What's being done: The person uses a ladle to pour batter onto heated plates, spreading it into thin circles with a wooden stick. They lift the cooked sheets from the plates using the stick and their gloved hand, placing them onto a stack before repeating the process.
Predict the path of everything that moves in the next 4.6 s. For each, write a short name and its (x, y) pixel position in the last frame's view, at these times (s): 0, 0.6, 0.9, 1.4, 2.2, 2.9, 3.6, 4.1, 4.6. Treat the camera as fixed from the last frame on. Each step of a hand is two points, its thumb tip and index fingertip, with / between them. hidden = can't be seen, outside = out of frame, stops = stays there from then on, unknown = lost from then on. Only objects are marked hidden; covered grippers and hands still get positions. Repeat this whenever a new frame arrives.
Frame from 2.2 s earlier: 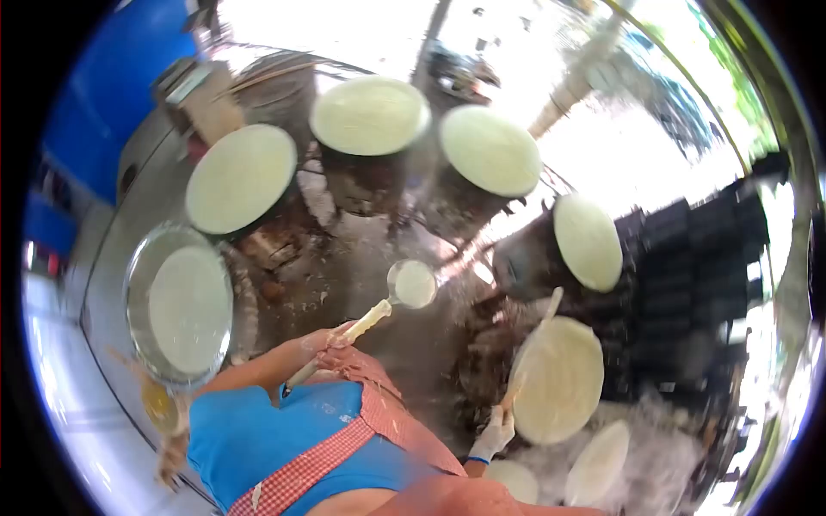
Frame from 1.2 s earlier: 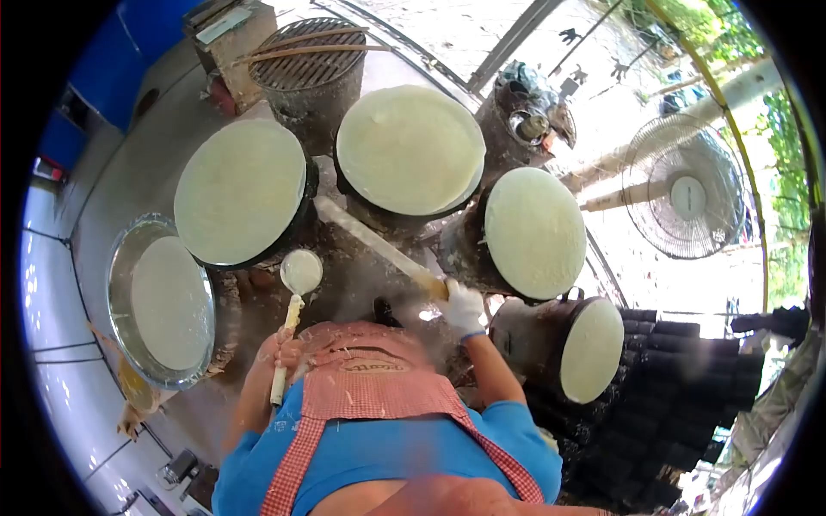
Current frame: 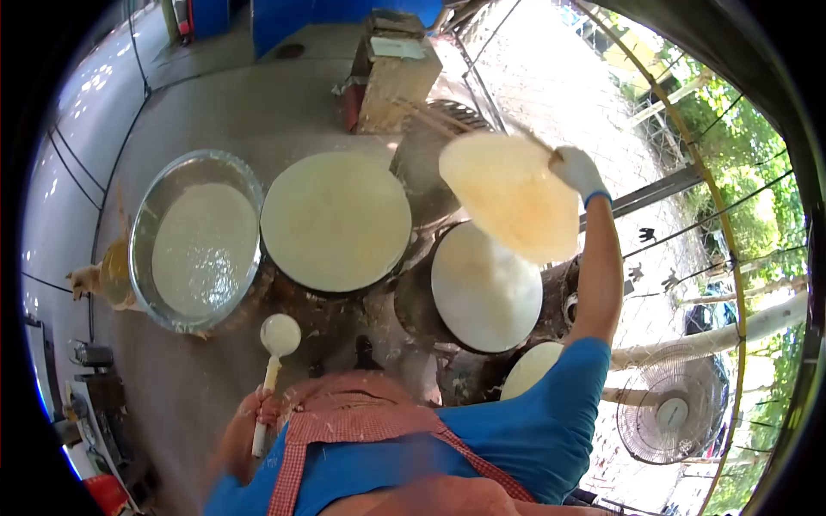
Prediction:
metal ladle with pale handle: (274, 365) (270, 343) (218, 323) (170, 303) hidden (250, 305) (502, 271) (514, 215) (422, 252)
flat wooden spreading stick: (532, 138) (366, 187) (284, 223) (194, 275) (105, 126) (313, 348) (523, 335) (531, 309) (506, 275)
thin round cooked sheet: (511, 195) (454, 139) stops
left hand: (274, 377)/(274, 383) (271, 371)/(272, 390) (226, 357)/(230, 344) (176, 302)/(180, 298) unknown
right hand: (554, 159)/(556, 159) (494, 156)/(491, 157) (429, 164)/(431, 167) (213, 263)/(227, 256) (155, 203)/(164, 181) (347, 405)/(353, 404) (505, 378)/(511, 373) (508, 341)/(509, 338) (494, 316)/(495, 316)

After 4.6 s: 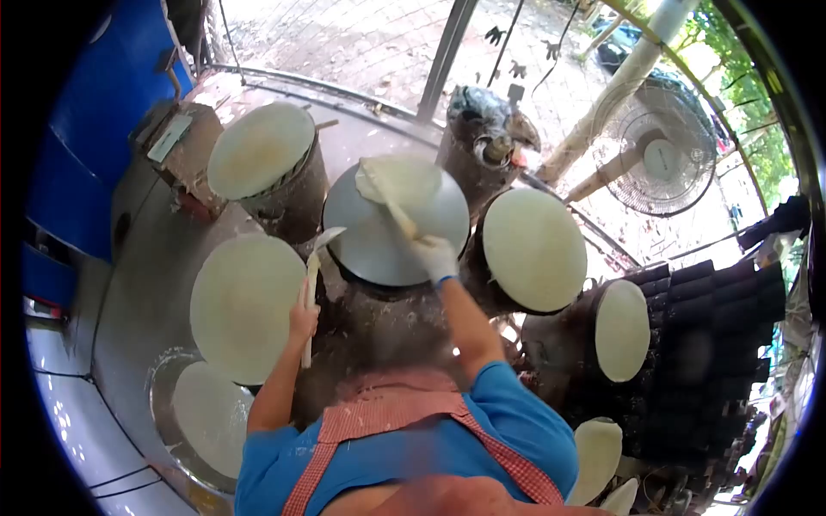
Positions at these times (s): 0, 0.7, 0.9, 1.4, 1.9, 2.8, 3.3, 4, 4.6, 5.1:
metal ladle with pale handle: (314, 264) (322, 292) (331, 311) (341, 343) (343, 356) (320, 399) (308, 420) (343, 392) (355, 373) (326, 378)
flat wooden spreading stick: (390, 204) (404, 209) (411, 189) (401, 217) (404, 235) (373, 297) (412, 299) (413, 295) (452, 181) (446, 247)
left hand: (315, 308)/(306, 277) (338, 339)/(315, 314) (353, 356)/(332, 331) (363, 383)/(341, 361) (368, 392)/(347, 375) (329, 442)/(318, 414) (308, 460)/(314, 471) (333, 419)/(330, 432) (356, 411)/(351, 426) (328, 406)/(324, 424)
right hand: (416, 245)/(419, 240) (451, 242)/(446, 239) (451, 217)/(445, 217) (450, 230)/(443, 230) (462, 231)/(452, 230) (404, 337)/(408, 332) (428, 335)/(431, 334) (444, 316)/(447, 311) (465, 213)/(466, 216) (450, 286)/(453, 279)

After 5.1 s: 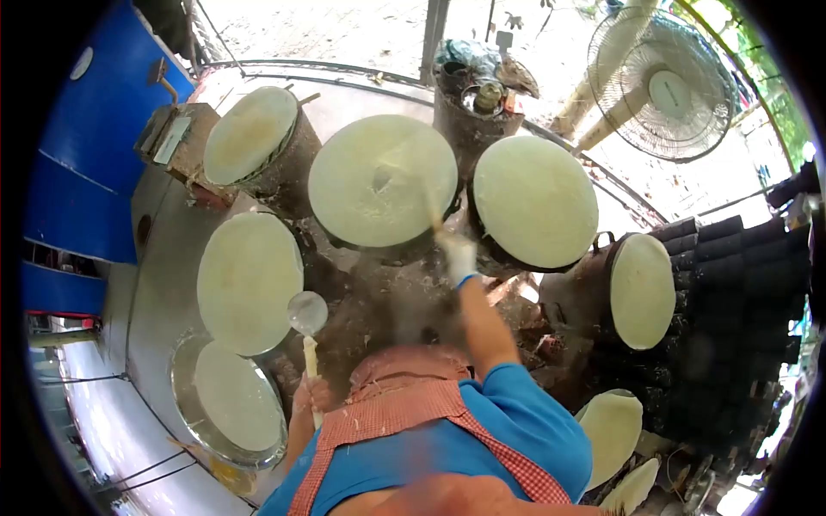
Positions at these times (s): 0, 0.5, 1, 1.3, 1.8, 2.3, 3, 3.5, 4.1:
metal ladle with pale handle: (310, 344) (308, 317) (327, 225) (324, 250) (396, 331) (498, 413) (531, 379) (570, 423) (562, 410)
flat wooden spreading stick: (430, 203) (411, 182) (442, 196) (402, 248) (451, 317) (571, 413) (710, 484) outside (644, 444)
thin round cooked sheet: (609, 436) (609, 436) (609, 436) (609, 436) (609, 436) (602, 451) (660, 470) (634, 496) (629, 492)
left hand: (313, 373)/(308, 390) (305, 343)/(301, 357) (340, 237)/(334, 238) (323, 271)/(326, 280) (371, 348)/(364, 360) (477, 415)/(493, 421) (517, 381)/(505, 389) (554, 428)/(564, 433) (545, 417)/(555, 421)
right hand: (437, 243)/(440, 236) (439, 213)/(444, 210) (466, 251)/(475, 245) (433, 296)/(439, 288) (464, 388)/(478, 379) (559, 455)/(572, 457) (677, 503)/(675, 503) outside (616, 477)/(617, 478)

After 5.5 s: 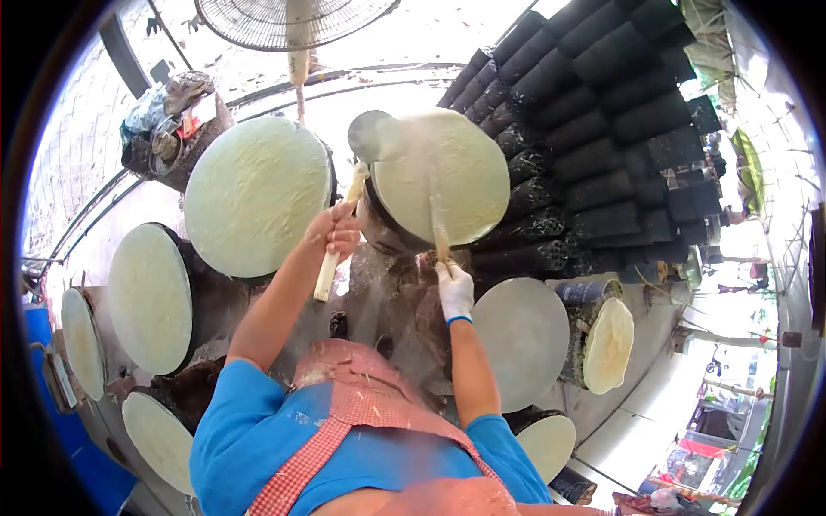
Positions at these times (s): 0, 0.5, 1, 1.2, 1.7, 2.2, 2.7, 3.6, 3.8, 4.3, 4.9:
metal ladle with pale handle: (359, 178) (277, 354) outside outside outside hidden outside (544, 374) (529, 326) (513, 337) (442, 346)
flat wooden spreading stick: (436, 213) (387, 263) (254, 462) outside outside outside outside (547, 422) (539, 401) (544, 364) (532, 388)
left hand: (348, 199)/(335, 220) (278, 376)/(287, 367) outside outside outside unknown
right hand: (441, 265)/(446, 260) (405, 309)/(399, 299) (300, 448)/(299, 440) (256, 515)/(250, 503) outside outside outside (530, 460)/(535, 452) (519, 438)/(525, 432) (524, 394)/(523, 388) (516, 411)/(516, 405)

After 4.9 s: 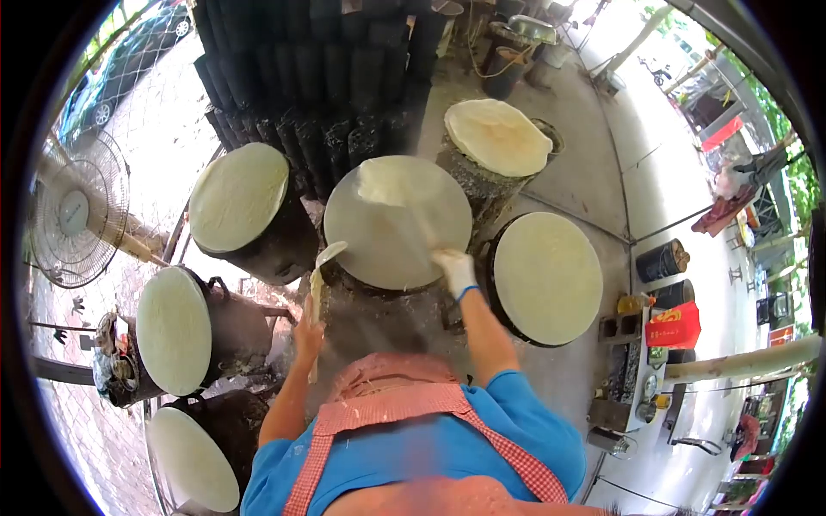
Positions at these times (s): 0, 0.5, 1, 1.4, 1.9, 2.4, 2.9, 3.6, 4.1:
metal ladle with pale handle: (316, 279) (308, 300) (304, 354) (306, 373) (306, 387) (308, 394) (288, 391) (282, 412) (308, 395)
flat wooden spreading stick: (423, 226) (417, 224) (424, 199) (417, 193) (379, 185) (398, 201) (469, 275) (410, 313) (459, 268)
left hand: (317, 326)/(305, 296) (322, 340)/(304, 317) (331, 383)/(307, 369) (337, 398)/(312, 387) (341, 409)/(316, 402) (343, 413)/(316, 406) (309, 423)/(289, 406) (289, 441)/(292, 454) (313, 435)/(318, 413)
right hand: (436, 255)/(434, 253) (453, 243)/(448, 244) (458, 207)/(454, 209) (449, 208)/(445, 210) (432, 194)/(428, 194) (426, 201)/(423, 201) (509, 337)/(508, 330) (422, 338)/(428, 332) (467, 300)/(470, 300)

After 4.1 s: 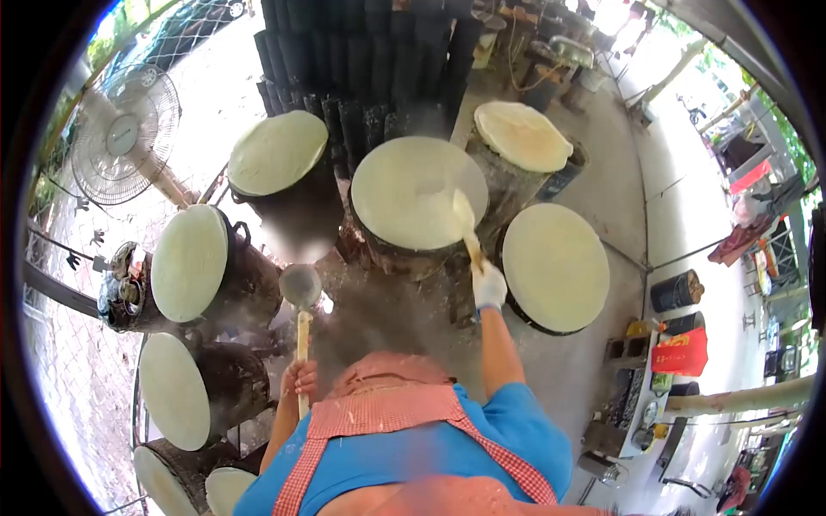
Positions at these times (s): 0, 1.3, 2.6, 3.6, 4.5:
metal ladle with pale handle: (303, 321) (297, 315) (353, 230) (271, 307) (252, 273)
flat wooden spreading stick: (469, 232) (462, 215) (428, 248) (260, 205) (272, 53)
thin round cooked sheet: (277, 152) (277, 152) (277, 152) (277, 152) (289, 107)
left hand: (297, 362)/(308, 343) (294, 342)/(292, 353) (359, 256)/(357, 247) (273, 323)/(274, 323) (248, 291)/(245, 295)
right hand: (472, 262)/(475, 266) (466, 245)/(465, 243) (447, 292)/(453, 287) (307, 223)/(315, 213) (304, 87)/(307, 86)

